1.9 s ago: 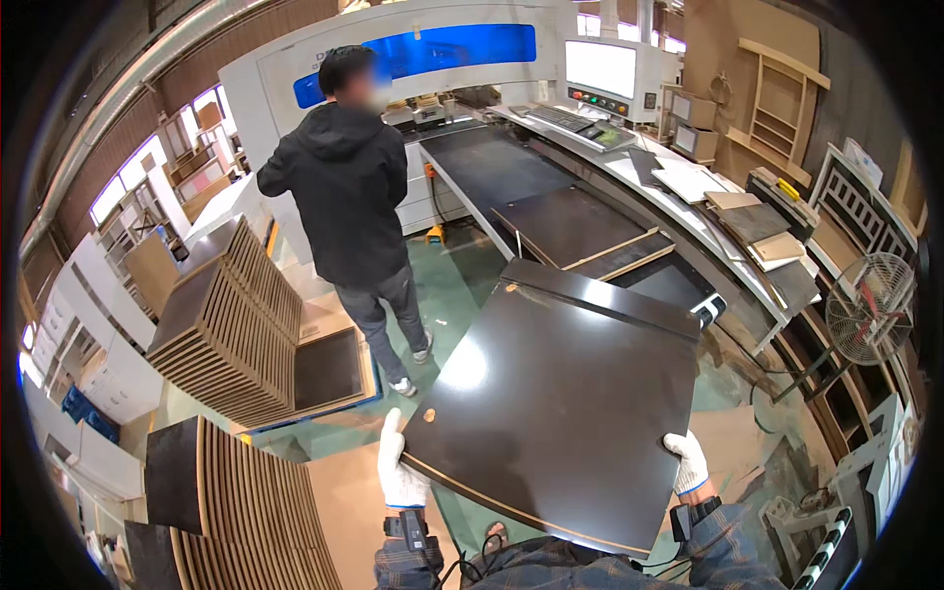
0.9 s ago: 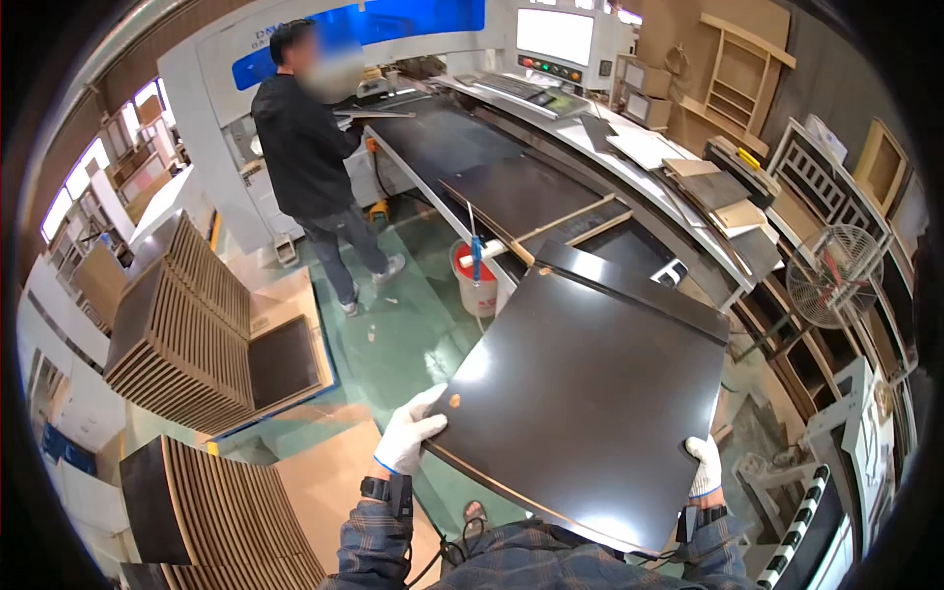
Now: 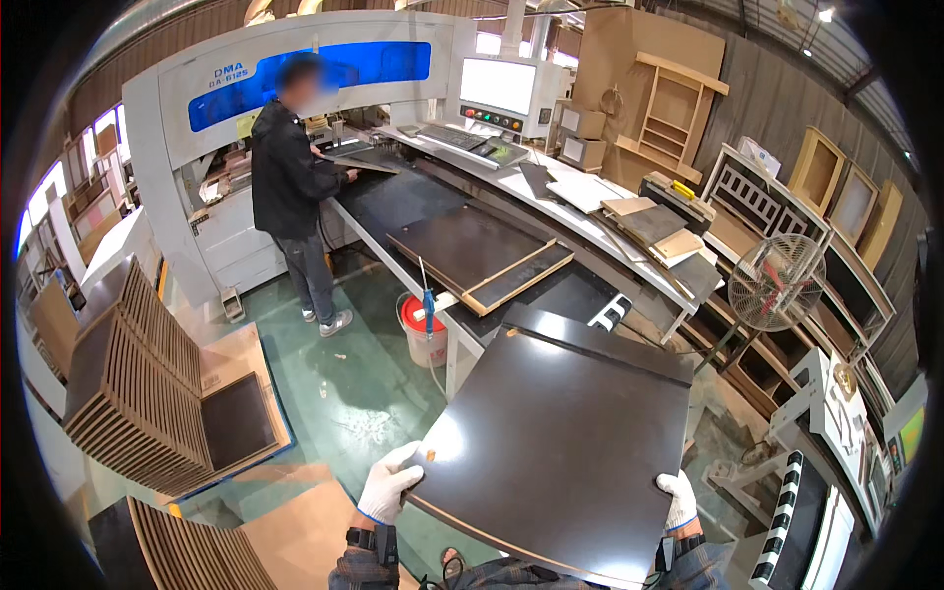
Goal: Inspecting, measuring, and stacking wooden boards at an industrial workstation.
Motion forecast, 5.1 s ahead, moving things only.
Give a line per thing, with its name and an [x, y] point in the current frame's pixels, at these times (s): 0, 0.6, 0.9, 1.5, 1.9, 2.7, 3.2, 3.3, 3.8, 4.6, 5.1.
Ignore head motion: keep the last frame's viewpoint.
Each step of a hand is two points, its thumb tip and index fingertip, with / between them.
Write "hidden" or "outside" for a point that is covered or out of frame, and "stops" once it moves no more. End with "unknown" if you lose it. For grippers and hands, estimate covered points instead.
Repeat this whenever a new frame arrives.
dark glossy wooden board: [563, 440] [568, 419] [549, 372] [376, 275] [357, 248] [361, 223] [364, 224] [366, 224] [369, 230] [376, 239] [373, 241]
left hand: [423, 473]/[424, 447] [436, 435]/[440, 408] [414, 387]/[414, 359] [288, 300]/[285, 308] [282, 259]/[287, 257] [295, 221]/[307, 219] [303, 223]/[315, 223] [305, 225]/[317, 225] [309, 239]/[319, 239] [312, 247]/[322, 246] [327, 236]/[333, 240]
right hand: [661, 479]/[656, 461] [670, 463]/[666, 445] [648, 442]/[648, 418] [443, 312]/[449, 304] [405, 268]/[415, 263] [406, 255]/[417, 255] [406, 248]/[410, 253] [407, 244]/[410, 249] [388, 254]/[398, 263] [380, 277]/[387, 284] [386, 275]/[387, 286]

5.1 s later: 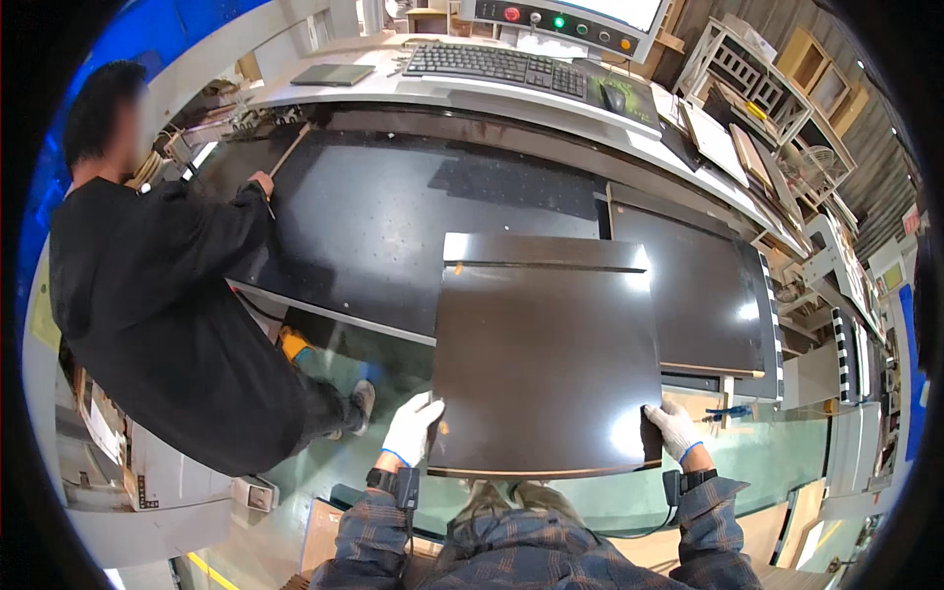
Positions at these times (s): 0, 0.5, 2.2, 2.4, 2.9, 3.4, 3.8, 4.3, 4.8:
dark glossy wooden board: [546, 357] [567, 334] [721, 497] [762, 514] [774, 515] [806, 479] [811, 450] [794, 411] [772, 358]
left hand: [439, 406]/[446, 397] [445, 381]/[442, 396] [648, 472]/[637, 481] [721, 476]/[711, 480] [749, 451]/[733, 450] [761, 437]/[754, 450] [760, 421]/[750, 432] [745, 414]/[733, 418] [711, 477]/[705, 486]
right hand: [648, 407]/[643, 411] [668, 412]/[663, 408] [763, 547]/[767, 535] [789, 559]/[788, 553] [815, 539]/[820, 520] [844, 513]/[842, 493] [852, 486]/[851, 465] [835, 423]/[829, 422] [785, 371]/[780, 367]

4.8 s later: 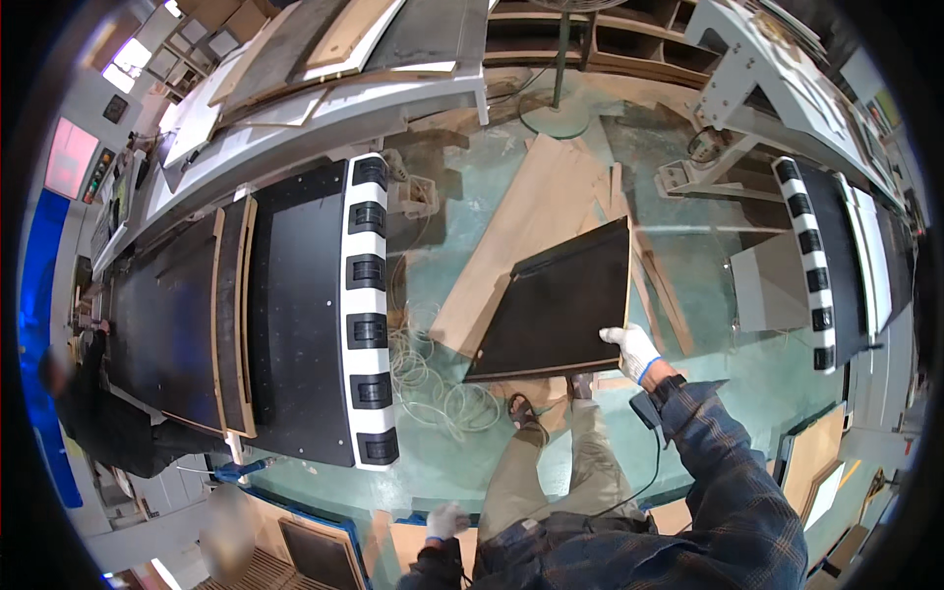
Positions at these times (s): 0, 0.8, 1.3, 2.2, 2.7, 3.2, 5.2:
dark glossy wooden board: [563, 310] [594, 261] [611, 231] [508, 230] [513, 285] [471, 236] [423, 198]
left hand: [459, 501]/[461, 507] [537, 424]/[534, 425] [526, 426]/[526, 428] [514, 430]/[520, 428] [522, 294]/[524, 291] [457, 240]/[455, 238] [540, 391]/[539, 389]
right hand: [604, 332]/[599, 323] [666, 292]/[655, 278] [675, 252]/[665, 243] [537, 240]/[544, 244] [555, 304]/[545, 305] [583, 299]/[573, 303] [635, 320]/[637, 321]

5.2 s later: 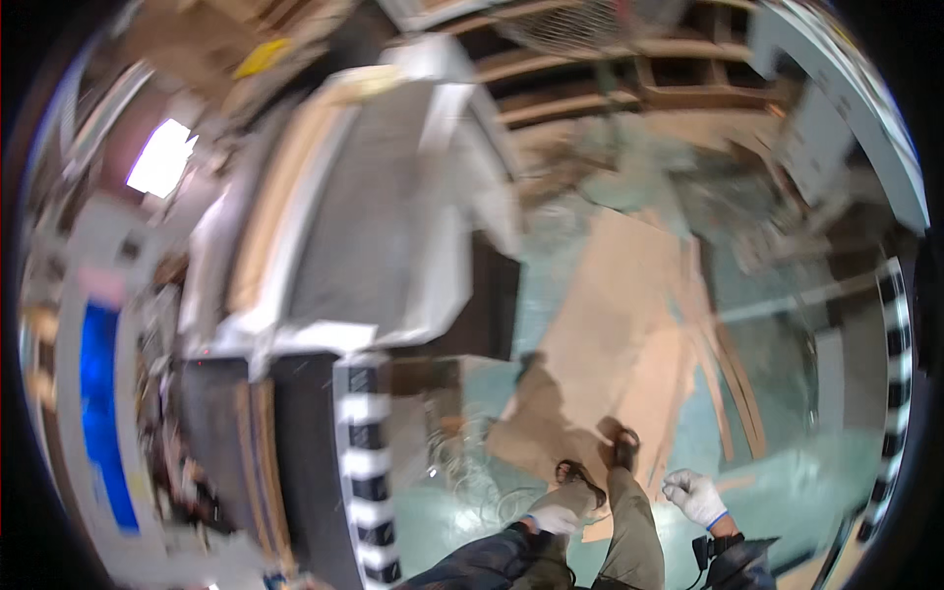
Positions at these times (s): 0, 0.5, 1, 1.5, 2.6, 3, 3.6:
left hand: [576, 529]/[578, 521] [526, 584]/[537, 577] outside outside unknown
right hand: [678, 494]/[682, 490] outside/[578, 576] outside outside unknown

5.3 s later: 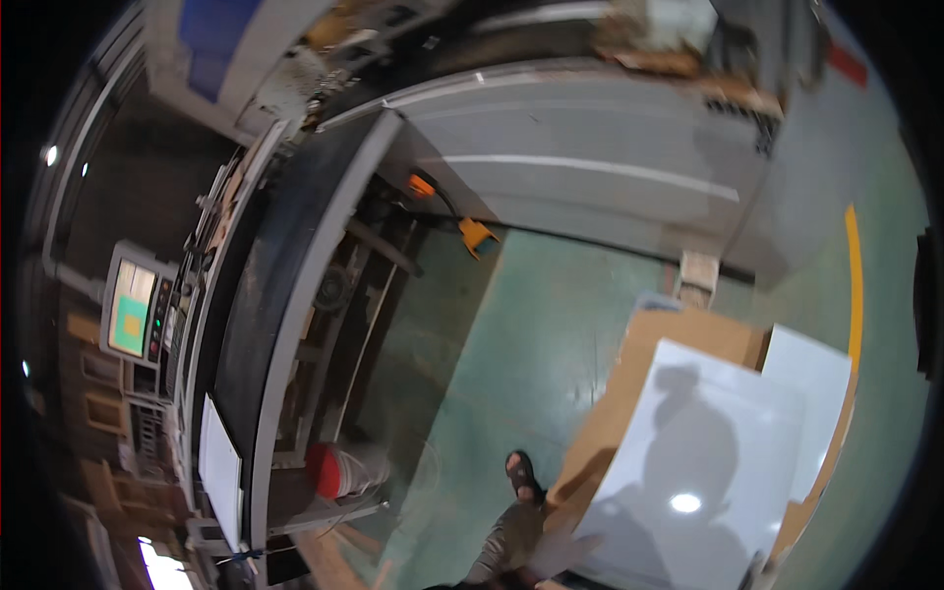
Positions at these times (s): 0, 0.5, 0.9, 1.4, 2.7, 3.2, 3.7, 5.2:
white glossy wooden board: [690, 469] [370, 328] [323, 217] [338, 149] [323, 126] [322, 121] [330, 115] [309, 135]
left hand: [597, 539]/[584, 521] [324, 464]/[331, 461] [301, 334]/[311, 346] [327, 213]/[338, 226] [334, 165]/[322, 166] [329, 178]/[322, 169] [327, 179]/[320, 170] [297, 275]/[306, 281]
right hand: [764, 554]/[765, 553] [570, 396]/[584, 390] [442, 140]/[467, 154] [407, 83]/[424, 89] [379, 130]/[364, 130] [373, 127]/[364, 117] [369, 129]/[373, 113] [319, 186]/[309, 185]

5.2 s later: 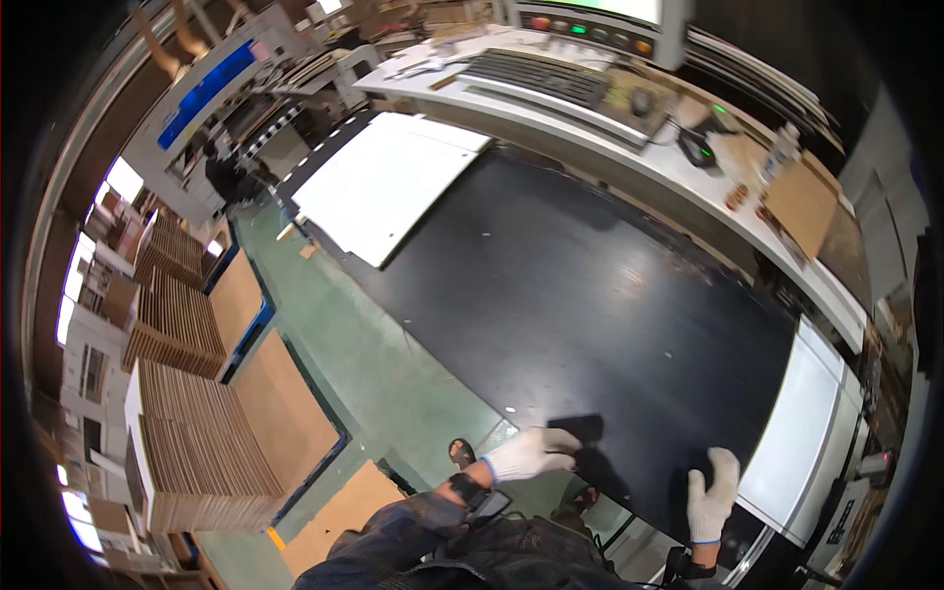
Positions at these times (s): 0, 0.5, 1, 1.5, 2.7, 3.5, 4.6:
blue air blow gun: [295, 224] [295, 224] [295, 224] [302, 225] [514, 147] [369, 168] [403, 247]
left hand: [574, 463]/[577, 445] [336, 374]/[341, 367] [282, 263]/[280, 261] [295, 200]/[293, 200] [334, 214]/[337, 196] [303, 209]/[308, 207] [292, 204]/[296, 201]
right hand: [698, 479]/[714, 458] [417, 378]/[420, 358] [378, 278]/[385, 270] [348, 240]/[354, 233] [504, 155]/[521, 147] [353, 172]/[374, 168] [373, 246]/[394, 257]

